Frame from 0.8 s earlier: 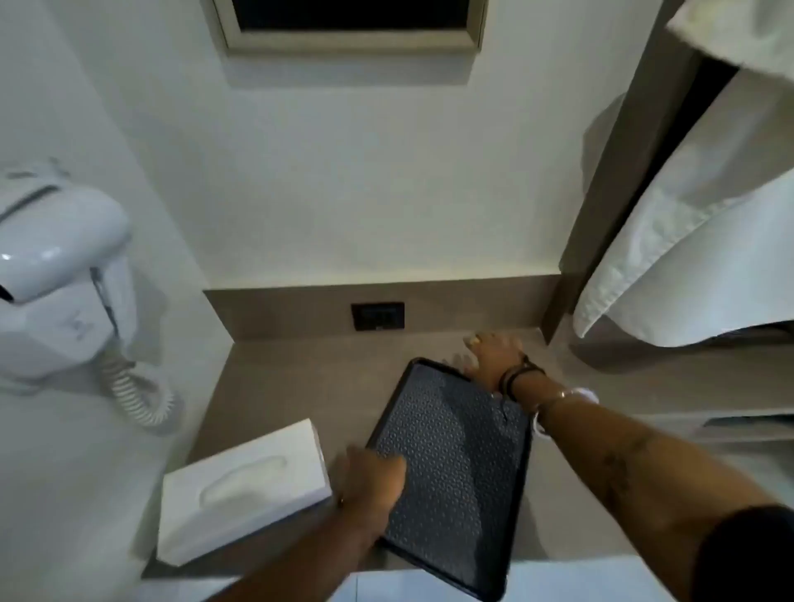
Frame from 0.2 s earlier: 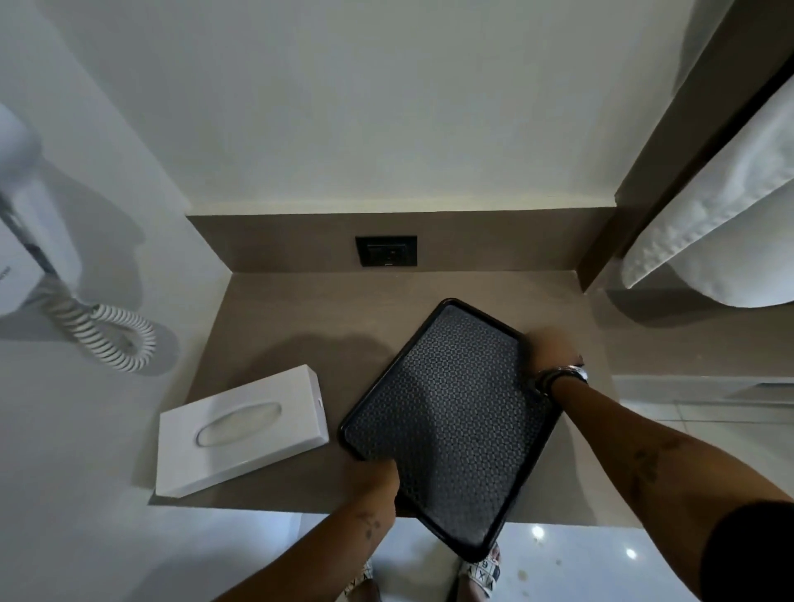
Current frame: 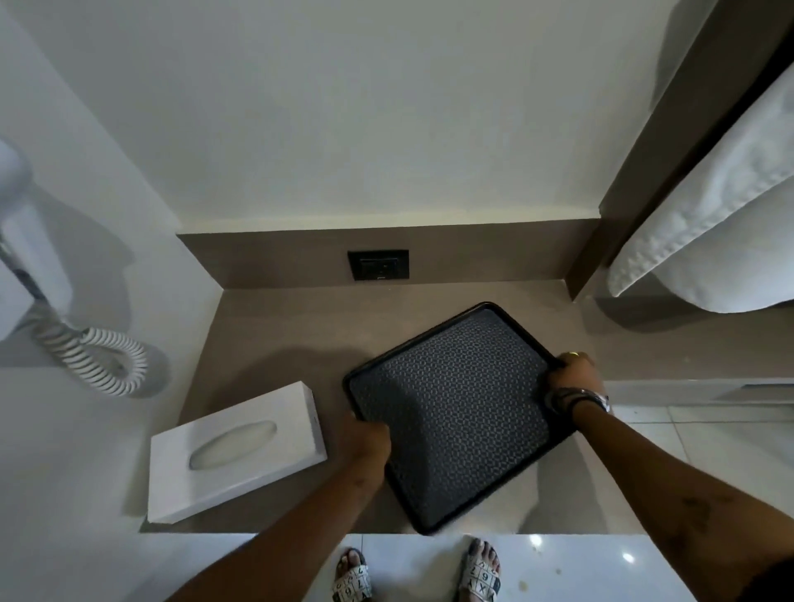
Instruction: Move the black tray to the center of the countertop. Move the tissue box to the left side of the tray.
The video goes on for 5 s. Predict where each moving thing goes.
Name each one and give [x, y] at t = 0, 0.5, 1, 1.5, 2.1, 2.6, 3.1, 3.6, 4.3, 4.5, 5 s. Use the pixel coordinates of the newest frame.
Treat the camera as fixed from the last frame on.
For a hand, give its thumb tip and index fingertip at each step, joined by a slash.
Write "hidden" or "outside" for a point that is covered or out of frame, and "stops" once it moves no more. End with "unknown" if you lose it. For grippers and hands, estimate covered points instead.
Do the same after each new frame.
black rectangular tray: [457, 411] [430, 384] [428, 382] [432, 379] [426, 342] stops
white tissue box: [233, 448] [233, 448] [233, 448] [233, 448] [233, 448] [233, 448] [238, 443] [235, 394] [229, 343] [224, 340] [219, 327]
left hand: [375, 420]/[375, 412] [346, 366]/[351, 366] [401, 404]/[372, 371] [406, 482]/[388, 434] [404, 424]/[384, 389] [401, 414]/[383, 375] [250, 504]/[241, 401] [265, 422]/[218, 360] [271, 345]/[211, 329] [269, 390]/[247, 341] [260, 362]/[235, 326]
right hand: [553, 373]/[553, 368] [523, 408]/[521, 399] [480, 414]/[510, 388] [427, 478]/[454, 435] [422, 421]/[443, 391] [409, 442]/[427, 396] [353, 497]/[373, 451] [357, 493]/[373, 448] [360, 496]/[373, 452] [360, 495]/[374, 452] [360, 489]/[376, 452]

